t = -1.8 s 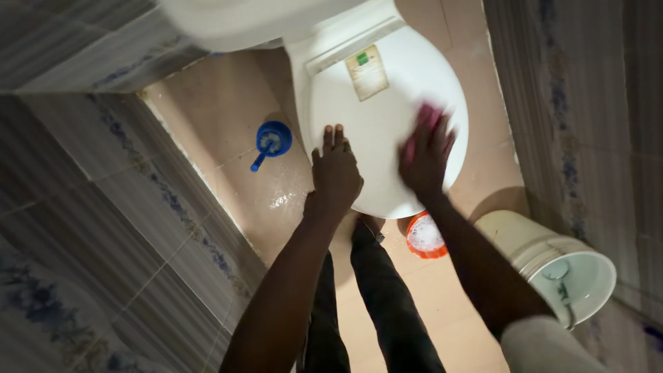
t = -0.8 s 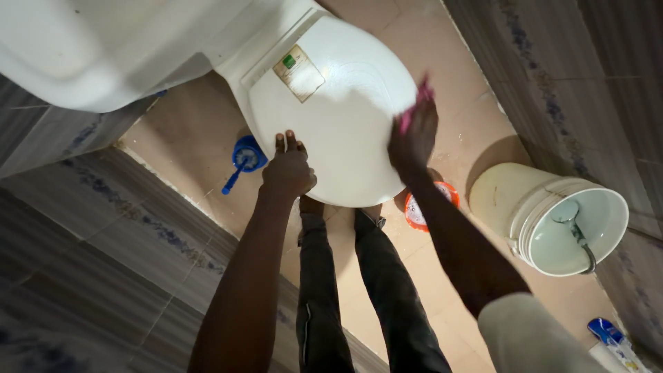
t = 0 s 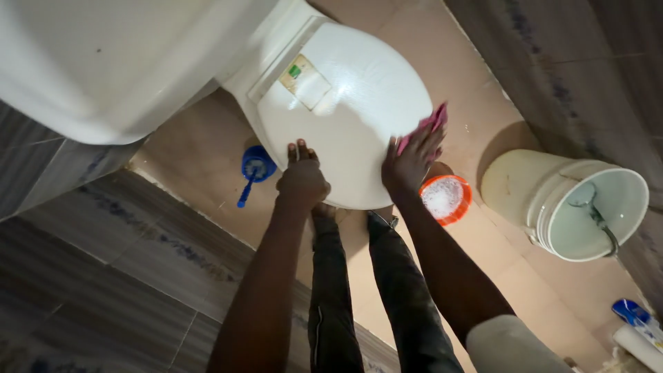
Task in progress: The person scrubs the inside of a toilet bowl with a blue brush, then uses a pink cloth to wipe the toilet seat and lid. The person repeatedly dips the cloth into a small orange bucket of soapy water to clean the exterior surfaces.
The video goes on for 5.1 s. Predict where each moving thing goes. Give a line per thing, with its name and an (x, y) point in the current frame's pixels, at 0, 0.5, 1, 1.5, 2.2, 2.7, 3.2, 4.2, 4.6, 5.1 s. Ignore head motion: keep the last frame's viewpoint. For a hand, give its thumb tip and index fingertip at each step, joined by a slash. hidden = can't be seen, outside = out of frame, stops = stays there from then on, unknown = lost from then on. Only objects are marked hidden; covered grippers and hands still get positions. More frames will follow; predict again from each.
pink cloth: (425, 127) (336, 149) (285, 76) (395, 118) (401, 185) (415, 162) (420, 202) (422, 208) (411, 208) (411, 188)
left hand: (321, 183)/(309, 150) (322, 179)/(307, 149) (317, 180)/(305, 149) (316, 175)/(298, 144) (317, 180)/(306, 148) (322, 159)/(303, 147) (334, 189)/(308, 156) (393, 223)/(404, 201) (386, 246)/(396, 213) (307, 225)/(332, 207)
right hand: (392, 137)/(434, 120) (331, 175)/(340, 140) (279, 105)/(278, 69) (374, 118)/(407, 92) (383, 187)/(413, 174) (395, 167)/(412, 146) (426, 190)/(419, 192) (426, 200)/(426, 199) (418, 196)/(423, 194) (420, 180)/(421, 178)

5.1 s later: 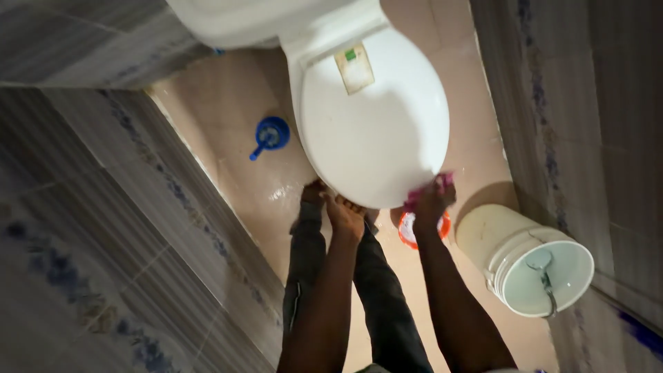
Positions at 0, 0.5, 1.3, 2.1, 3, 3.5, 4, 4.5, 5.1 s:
pink cloth: (429, 191) (317, 85) (461, 221) (484, 3) (403, 3) outside outside (364, 27) (338, 71)
white toilet lid: (374, 118) (374, 118) (394, 144) outside outside stops
left hand: (321, 196)/(348, 189) (328, 203)/(351, 198) (270, 189)/(309, 163) outside (168, 95)/(330, 66) (196, 69)/(342, 38) (152, 92)/(288, 52) (147, 111)/(276, 71) (148, 71)/(307, 33)
right hand: (440, 184)/(440, 185) (310, 130)/(313, 102) (485, 197)/(476, 182) outside outside outside outside (406, 11)/(416, 5) (334, 43)/(334, 48)

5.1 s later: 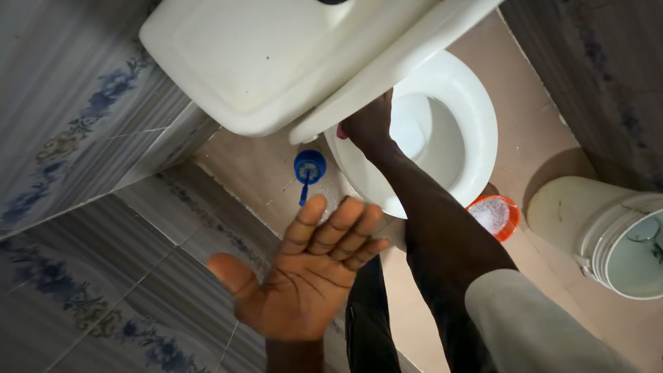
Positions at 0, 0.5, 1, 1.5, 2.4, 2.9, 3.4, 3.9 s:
pink cloth: (342, 132) (318, 142) (289, 155) hidden hidden hidden hidden (390, 34)
left hand: (212, 262)/(320, 200) (241, 265)/(340, 217) (251, 267)/(347, 220) (257, 270)/(355, 226) (259, 275)/(350, 233) (272, 267)/(361, 228) (254, 219)/(342, 181) (280, 223)/(347, 186)
right hand: (332, 109)/(333, 112) (322, 122)/(324, 105) (297, 155)/(291, 144) (310, 124)/(306, 115) (309, 107)/(313, 118) (325, 96)/(337, 77) (312, 129)/(316, 125) (381, 26)/outside

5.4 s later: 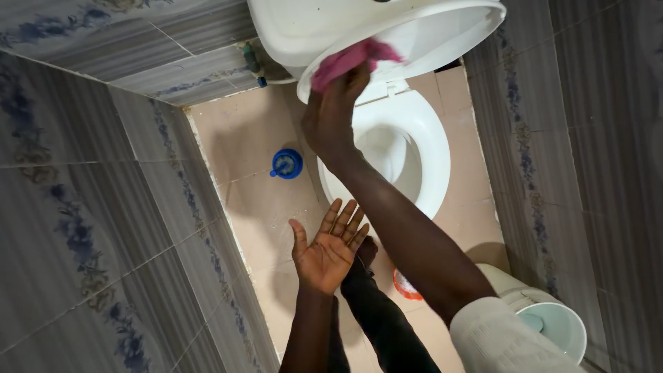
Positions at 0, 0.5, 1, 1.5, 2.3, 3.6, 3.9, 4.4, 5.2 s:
pink cloth: (350, 62) (337, 93) (343, 97) (498, 80) (424, 287) hidden (401, 258) (415, 279) (415, 287)
left hand: (290, 220)/(341, 201) (285, 227)/(334, 209) (281, 231)/(330, 211) (282, 233)/(335, 217) (344, 280)/(377, 272) (386, 262)/(388, 267) (393, 263)/(390, 254) (412, 282)/(410, 272) (415, 269)/(419, 266)
right hand: (319, 83)/(341, 50) (337, 112)/(337, 85) (315, 112)/(332, 101) (531, 69)/(516, 50) (420, 274)/(418, 266) (400, 267)/(398, 266) (406, 269)/(406, 260) (426, 283)/(419, 277) (410, 285)/(407, 268)

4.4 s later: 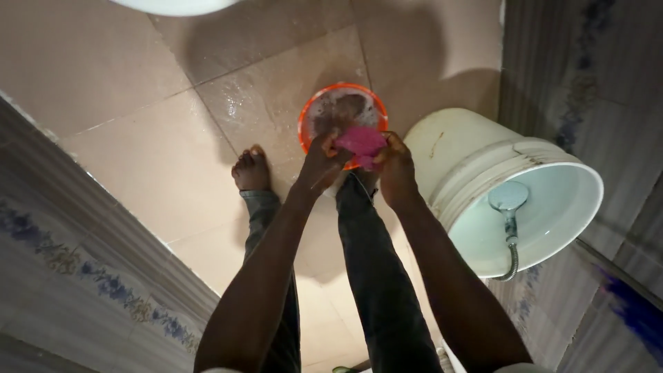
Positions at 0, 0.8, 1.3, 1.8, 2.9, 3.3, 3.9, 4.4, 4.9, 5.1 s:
pink cloth: (362, 143) (360, 157) (351, 110) hidden hidden outside outside outside outside hidden
left hand: (355, 149)/(354, 130) (364, 122)/(373, 117) (356, 107)/(362, 101) (350, 88)/(352, 100) outside unknown
right hand: (383, 149)/(371, 140) (347, 154)/(343, 120) (342, 151)/(348, 142) (342, 145)/(356, 141) unknown

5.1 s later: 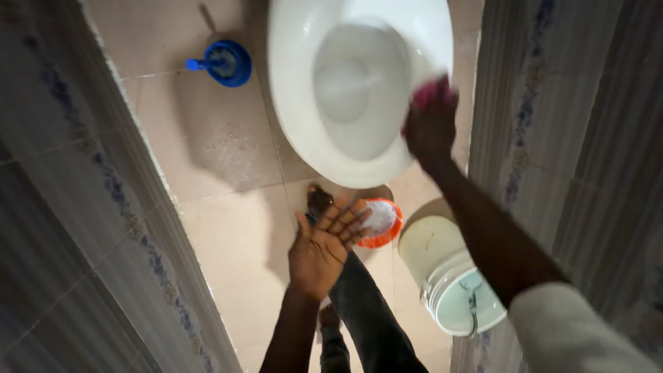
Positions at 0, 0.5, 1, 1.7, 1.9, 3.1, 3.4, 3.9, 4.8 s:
pink cloth: (430, 94) (315, 4) (366, 9) (402, 7) (405, 2) outside (436, 11) outside (387, 25)
left hand: (297, 213)/(348, 195) (298, 220)/(349, 202) (284, 220)/(333, 203) (253, 203)/(307, 185) (253, 209)/(305, 187) (270, 198)/(325, 185) (270, 197)/(325, 183) (297, 187)/(348, 178) (310, 175)/(365, 164)
right hand: (411, 101)/(446, 71) (312, 10)/outside (340, 24)/outside (401, 10)/(402, 1) (390, 54)/(386, 26) outside (423, 25)/(426, 18) (423, 9)/outside (398, 12)/(395, 11)

